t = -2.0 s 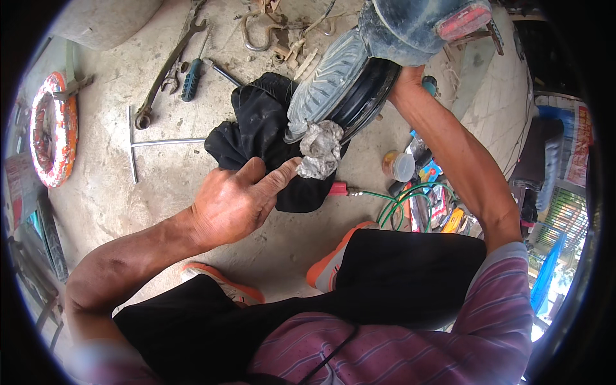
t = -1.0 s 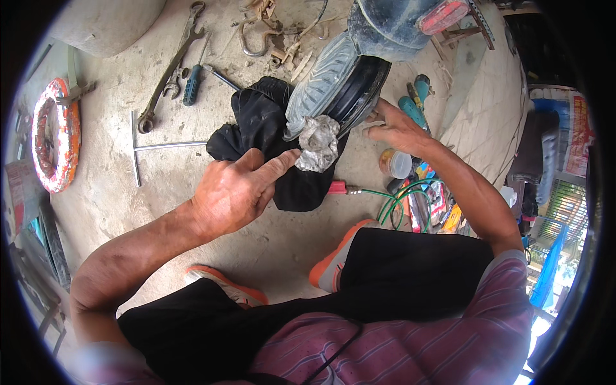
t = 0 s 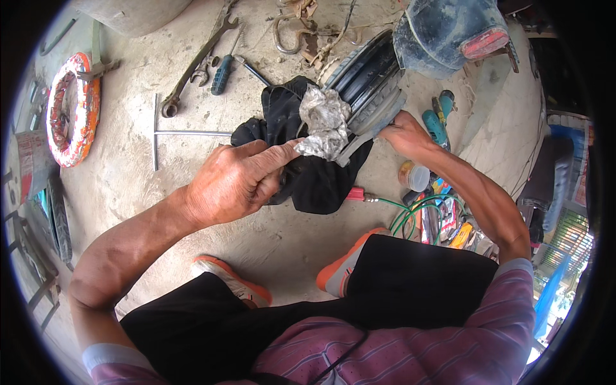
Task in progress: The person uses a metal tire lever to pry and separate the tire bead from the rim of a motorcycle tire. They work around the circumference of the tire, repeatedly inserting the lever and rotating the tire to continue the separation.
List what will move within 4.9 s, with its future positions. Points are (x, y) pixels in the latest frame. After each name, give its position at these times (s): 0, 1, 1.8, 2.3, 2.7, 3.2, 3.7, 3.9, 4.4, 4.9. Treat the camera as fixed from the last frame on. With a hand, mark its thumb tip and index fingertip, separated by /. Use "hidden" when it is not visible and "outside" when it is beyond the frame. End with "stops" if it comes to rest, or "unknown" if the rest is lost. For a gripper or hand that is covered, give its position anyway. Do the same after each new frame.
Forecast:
motorcycle wheel with black rim and gray tire: (364, 89) (384, 98) (396, 104) (395, 102) (397, 105) (395, 104) (397, 102) (393, 108) (403, 102) (397, 105)
dirty white rag: (324, 123) (384, 120) (388, 134) (382, 134) (364, 141) (368, 137) (380, 122) (329, 141) (370, 125) (355, 129)
left hand: (271, 170)/(300, 141) (316, 172)/(350, 142) (329, 177)/(370, 142) (319, 182)/(363, 143) (309, 177)/(347, 146) (315, 168)/(355, 144) (323, 159)/(359, 136) (289, 166)/(317, 144) (322, 154)/(353, 132) (313, 155)/(344, 133)
right hand: (377, 132)/(375, 127) (428, 73)/(425, 52) (445, 81)/(432, 61) (436, 85)/(431, 72) (448, 75)/(435, 56) (448, 78)/(434, 57) (448, 76)/(433, 57) (450, 77)/(436, 57) (451, 72)/(442, 61) (451, 69)/(439, 60)

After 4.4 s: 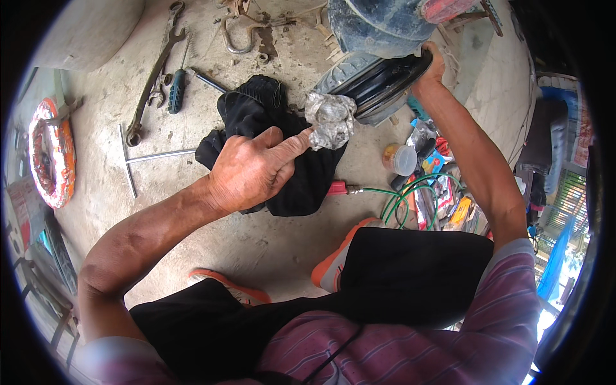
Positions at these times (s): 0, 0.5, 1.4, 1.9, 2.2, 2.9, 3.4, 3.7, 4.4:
motorcycle wheel with black rim and gray tire: (373, 83) (367, 87) (371, 81) (370, 79) (367, 86) (368, 86) (369, 77) (365, 73) (353, 81)
dirty white rag: (330, 120) (316, 126) (385, 95) (381, 91) (315, 123) (302, 121) (335, 101) (348, 103) (309, 120)
thin metal tool with black and yellow handle: hidden hidden hidden hidden hidden (263, 137) (314, 121) (320, 119) (259, 138)
left hand: (282, 161)/(311, 132) (275, 162)/(303, 133) (323, 129)/(355, 101) (318, 136)/(355, 104) (274, 156)/(300, 133) (268, 148)/(278, 122) (324, 130)/(308, 101) (322, 138)/(311, 101) (275, 155)/(254, 130)
right hand: (423, 43)/(411, 31) (422, 39)/(408, 31) (420, 42)/(407, 32) (420, 41)/(409, 34) (419, 38)/(407, 32) (417, 36)/(408, 35) (412, 35)/(397, 38) (396, 36)/(378, 44) (389, 48)/(379, 32)

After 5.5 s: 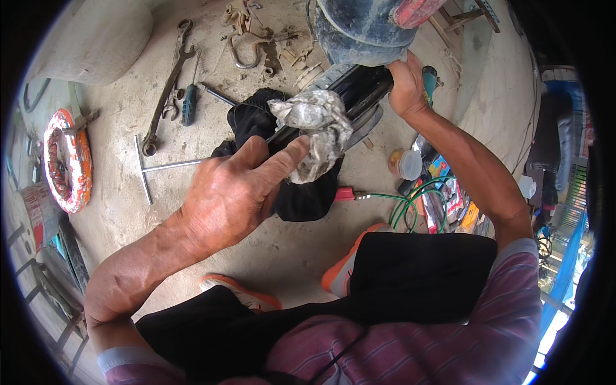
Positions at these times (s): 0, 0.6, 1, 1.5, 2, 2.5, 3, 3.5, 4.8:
dirty white rag: (318, 130) (291, 156) (304, 147) (337, 121) (327, 125) (322, 128) (325, 139) (360, 111) (313, 154)
thin metal tool with black and yellow handle: (279, 138) (278, 155) (277, 166) (308, 138) (305, 150) (298, 156) (299, 152) (335, 123) (292, 160)
left hand: (276, 175)/(307, 137) (251, 190)/(282, 154) (267, 182)/(285, 150) (296, 153)/(322, 128) (279, 163)/(316, 131) (273, 171)/(311, 140) (276, 168)/(305, 140) (306, 144)/(337, 115) (272, 175)/(297, 150)
right hand: (387, 61)/(375, 45) (382, 62)/(378, 47) (383, 62)/(379, 47) (381, 63)/(373, 46) (375, 68)/(372, 40) (348, 113)/(365, 50) (365, 93)/(366, 52) (377, 71)/(368, 59) (390, 62)/(385, 40)

